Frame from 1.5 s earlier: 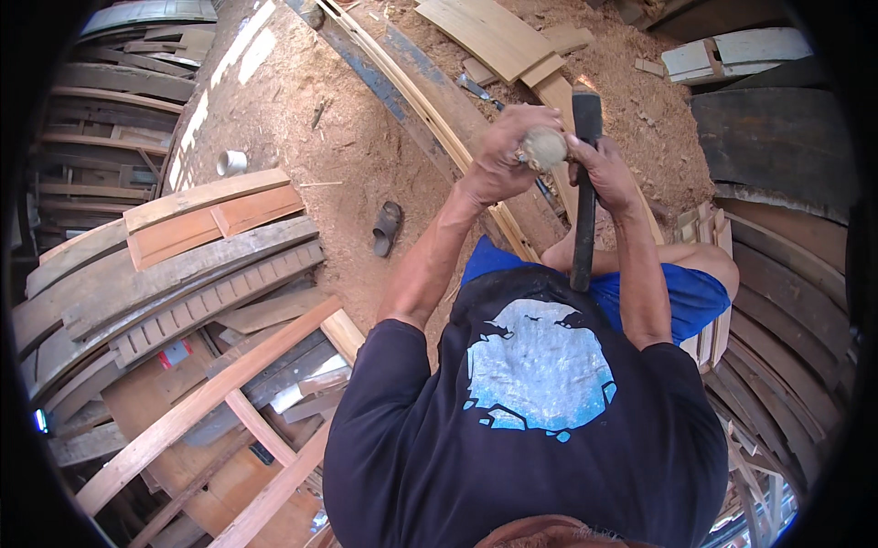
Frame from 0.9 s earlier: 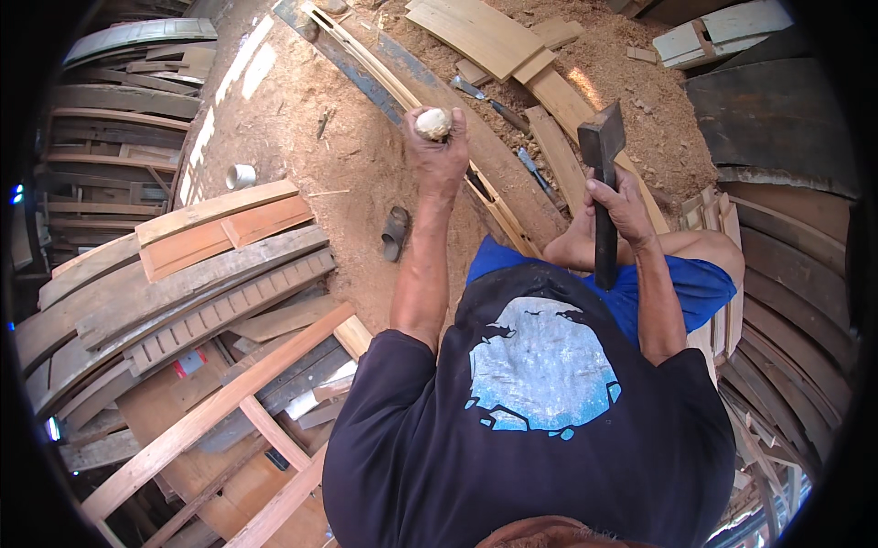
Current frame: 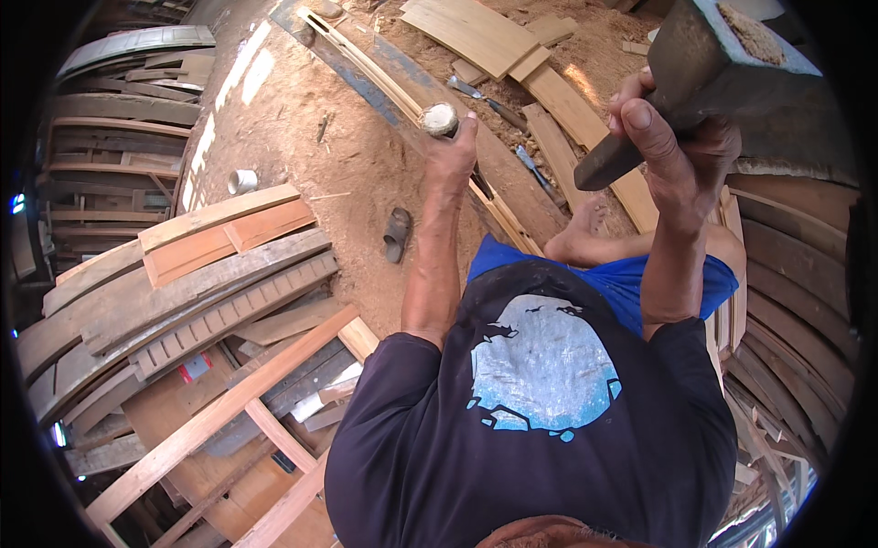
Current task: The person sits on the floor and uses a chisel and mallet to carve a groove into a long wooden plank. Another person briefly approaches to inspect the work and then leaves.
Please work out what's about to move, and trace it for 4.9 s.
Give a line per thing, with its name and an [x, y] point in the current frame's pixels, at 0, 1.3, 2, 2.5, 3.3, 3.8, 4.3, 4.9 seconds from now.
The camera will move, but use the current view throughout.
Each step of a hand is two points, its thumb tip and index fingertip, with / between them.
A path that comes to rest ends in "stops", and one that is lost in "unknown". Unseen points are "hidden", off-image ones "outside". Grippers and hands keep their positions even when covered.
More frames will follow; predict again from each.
hatchet with dark handle: [693, 89] [570, 17] [626, 55] [517, 108] [624, 108] [641, 127] [678, 142] [692, 196]
long dark chisel with pale butt: [446, 130] [467, 166] [455, 168] [480, 174] [419, 145] [444, 173] [439, 150] [522, 222]
left hand: [465, 114]/[454, 116] [499, 157]/[490, 156] [478, 145]/[472, 143] [505, 163]/[499, 162] [448, 132]/[430, 128] [469, 159]/[459, 157] [464, 138]/[455, 135] [555, 229]/[547, 226]
right hand: [629, 105]/[639, 74] [508, 43]/[510, 18] [536, 32]/outside [520, 155]/[519, 129] [581, 150]/[587, 116] [597, 176]/[603, 144] [625, 183]/[628, 150] [620, 218]/[642, 190]

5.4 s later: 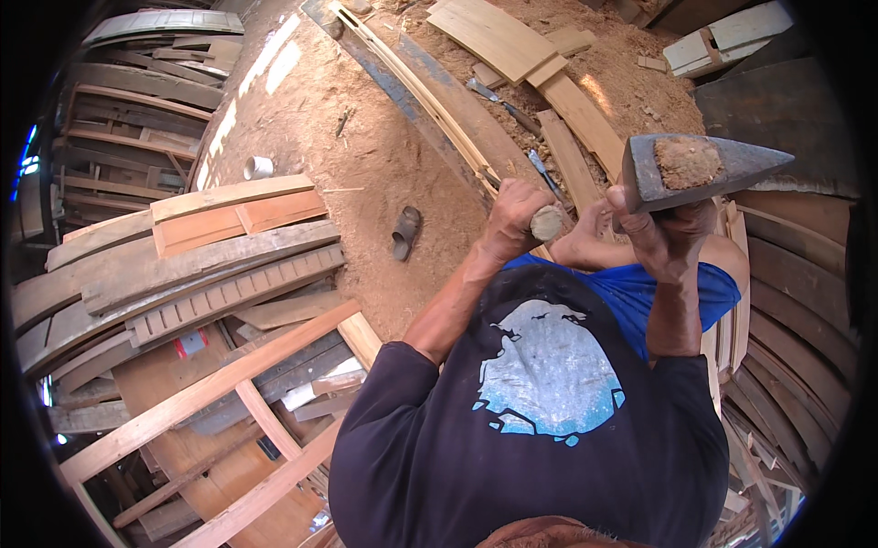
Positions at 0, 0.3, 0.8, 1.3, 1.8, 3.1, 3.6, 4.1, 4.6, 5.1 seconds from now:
hatchet with dark handle: [679, 178] [680, 178] [571, 204] [536, 139] [522, 120] [567, 175] [562, 170] [566, 164] stops
long dark chisel with pale butt: [530, 210] [528, 211] [523, 213] [490, 168] [482, 163] [435, 130] [440, 134] [443, 132] [433, 122] [429, 127]
left hand: [559, 211]/[550, 205] [555, 211]/[548, 206] [541, 205]/[542, 194] [514, 147]/[510, 132] [504, 153]/[499, 140] [436, 107]/[425, 98] [460, 120]/[448, 121] [457, 110]/[435, 113] [436, 99]/[411, 111] [424, 89]/[425, 99]
right hand: [613, 200]/[632, 172] [616, 199]/[632, 174] [576, 208]/[573, 195] [549, 167]/[549, 155] [526, 153]/[524, 132] [539, 179]/[544, 177] [536, 177]/[540, 172] [540, 169]/[544, 167] stops

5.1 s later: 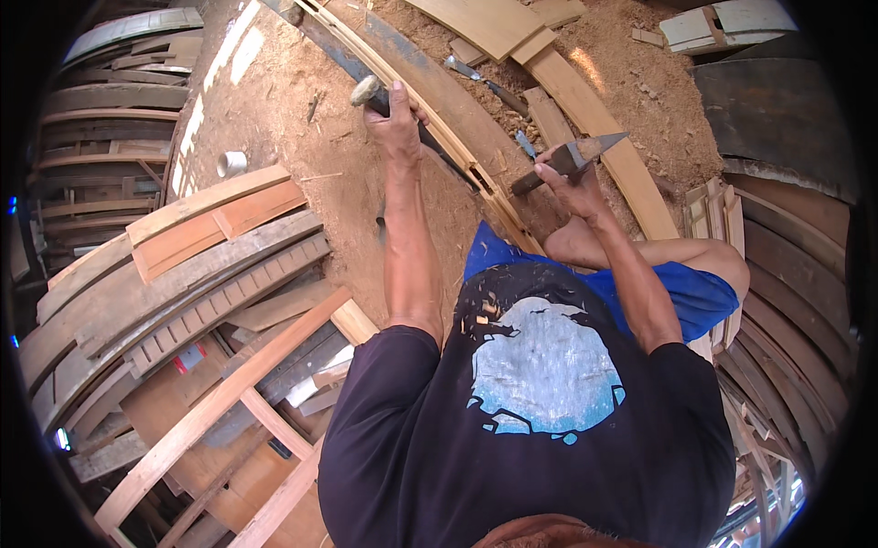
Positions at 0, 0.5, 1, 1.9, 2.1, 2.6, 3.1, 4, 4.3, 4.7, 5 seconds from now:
hatchet with dark handle: [567, 160] [557, 159] [565, 160] [497, 147] [512, 147] [610, 127] [643, 130] [541, 111] [520, 110] [581, 150] [579, 117]
long dark chisel with pale butt: [409, 126] [429, 123] [429, 132] [460, 168] [485, 179] [530, 251] [406, 128] [458, 143] [442, 152] [408, 112] [573, 201]
left hand: [400, 83]/[402, 93] [439, 109]/[432, 114] [424, 91]/[418, 98] [488, 155]/[476, 138] [514, 180]/[503, 155] [545, 258]/[547, 253] [433, 115]/[421, 115] [493, 144]/[489, 129] [482, 138]/[474, 130] [443, 98]/[431, 100] [602, 197]/[616, 181]
right hand: [538, 168]/[542, 164] [530, 171]/[534, 165] [535, 169]/[540, 163] [523, 155]/[522, 142] [529, 174]/[532, 157] [569, 166]/[581, 150] [580, 185]/[586, 154] [530, 154]/[527, 143] [530, 155]/[527, 129] [556, 184]/[556, 157] [564, 151]/[559, 143]

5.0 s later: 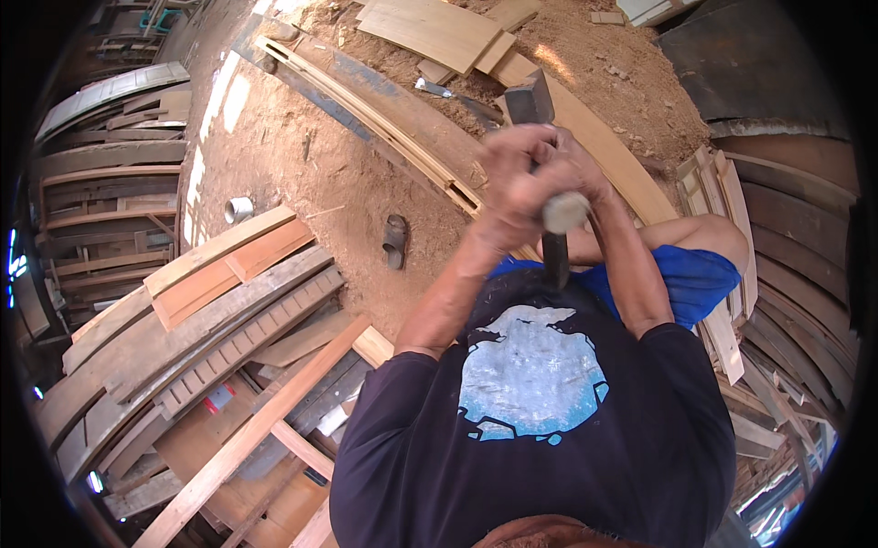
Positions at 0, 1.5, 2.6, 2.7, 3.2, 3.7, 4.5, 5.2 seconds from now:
hatchet with dark handle: [532, 116] [525, 165] [558, 168] [559, 156] [574, 179] [531, 120] [507, 160] [524, 137]
long dark chisel with pale butt: [554, 199] [588, 122] stops
chisel with narrow bluish blade: hidden hidden [529, 184] [481, 165] [414, 163] [442, 172] [527, 209] [525, 181]
left hand: [568, 191]/[573, 172] [424, 164]/[418, 160] [542, 189]/[540, 158] [516, 173]/[496, 143] [436, 148]/[424, 146] [464, 160]/[453, 159] [554, 235]/[553, 208] [488, 185]/[453, 186]
right hand: [523, 153]/[520, 146] [532, 180]/[534, 171] [539, 161]/[535, 163] [548, 173]/[548, 167] [563, 222]/[566, 210] [526, 198]/[530, 155] [512, 179]/[507, 175] [539, 149]/[538, 144]

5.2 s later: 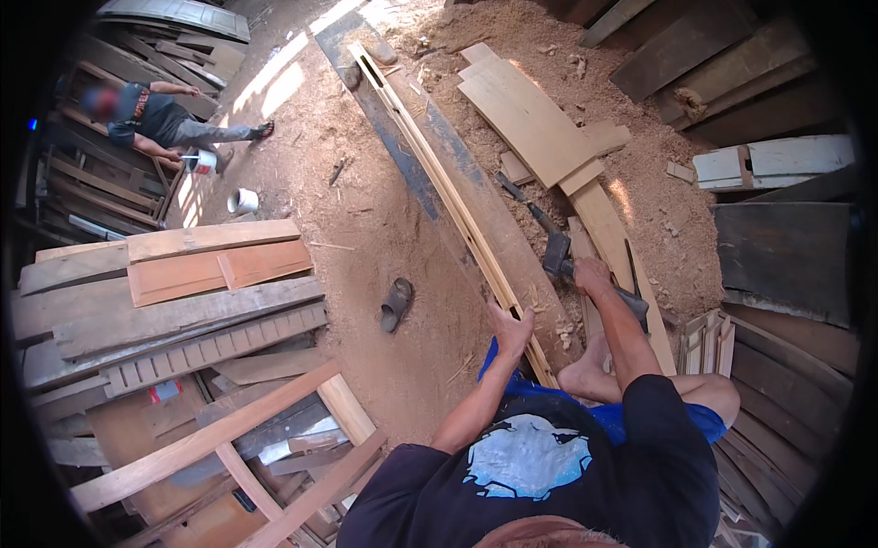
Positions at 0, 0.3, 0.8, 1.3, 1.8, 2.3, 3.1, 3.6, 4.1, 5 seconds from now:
chisel with wide shiny blade: [528, 204] [528, 204] [544, 225] [533, 239] [510, 269] [487, 291] [449, 300] [417, 303] [411, 328] [415, 341]
left hand: [530, 307]/[495, 294] [529, 322]/[496, 303] [535, 320]/[499, 301] [530, 315]/[499, 290] [516, 316]/[507, 317] [478, 364]/[473, 364] [426, 286]/[429, 277] [392, 293]/[393, 285] [371, 309]/[342, 276] [358, 318]/[362, 283]
right hand: [580, 280]/[580, 274] [549, 241]/[554, 227] [552, 234]/[551, 222] [535, 269]/[542, 264] [514, 294]/[519, 288] [512, 329]/[519, 323] [476, 346]/[479, 327] [454, 352]/[452, 335] [446, 375]/[444, 363] [447, 386]/[448, 372]

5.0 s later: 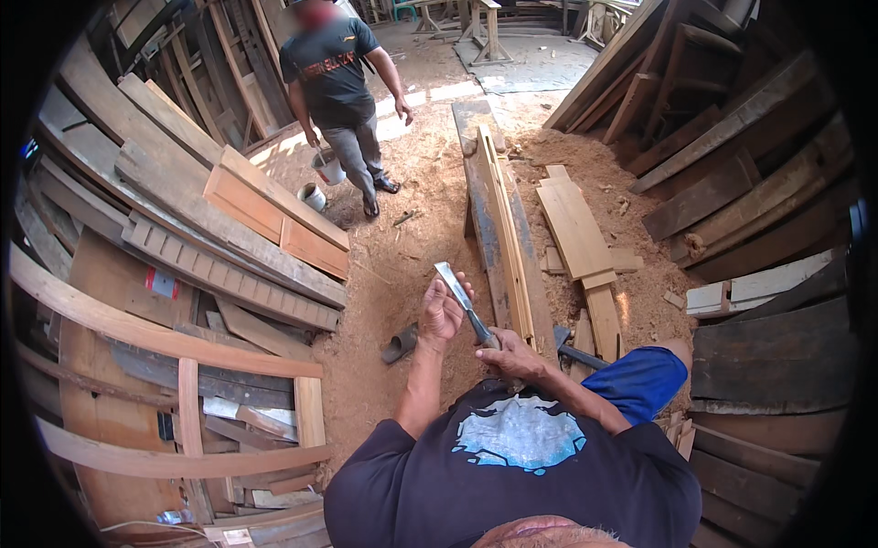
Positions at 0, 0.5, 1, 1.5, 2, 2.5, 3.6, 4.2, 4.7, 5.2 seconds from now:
chisel with wide shiny blade: [469, 312] [491, 351] [490, 353] [541, 291] [493, 295] [484, 318] [479, 305] [486, 305] [507, 304] [500, 299]
left hand: [437, 282]/[446, 265] [434, 321]/[471, 335] [435, 319]/[461, 333] [515, 325]/[516, 326] [479, 255]/[495, 249] [489, 276]/[497, 277] [456, 267]/[454, 248] [461, 290]/[469, 283] [484, 375]/[484, 379] [466, 381]/[462, 387]
right hand: [478, 354]/[479, 348] [512, 379]/[512, 365] [506, 377]/[507, 370] [535, 326]/[545, 318] [499, 338]/[503, 323] [497, 277]/[491, 239] [482, 345]/[478, 333] [490, 339]/[489, 328] [502, 327]/[504, 321] [498, 315]/[499, 302]

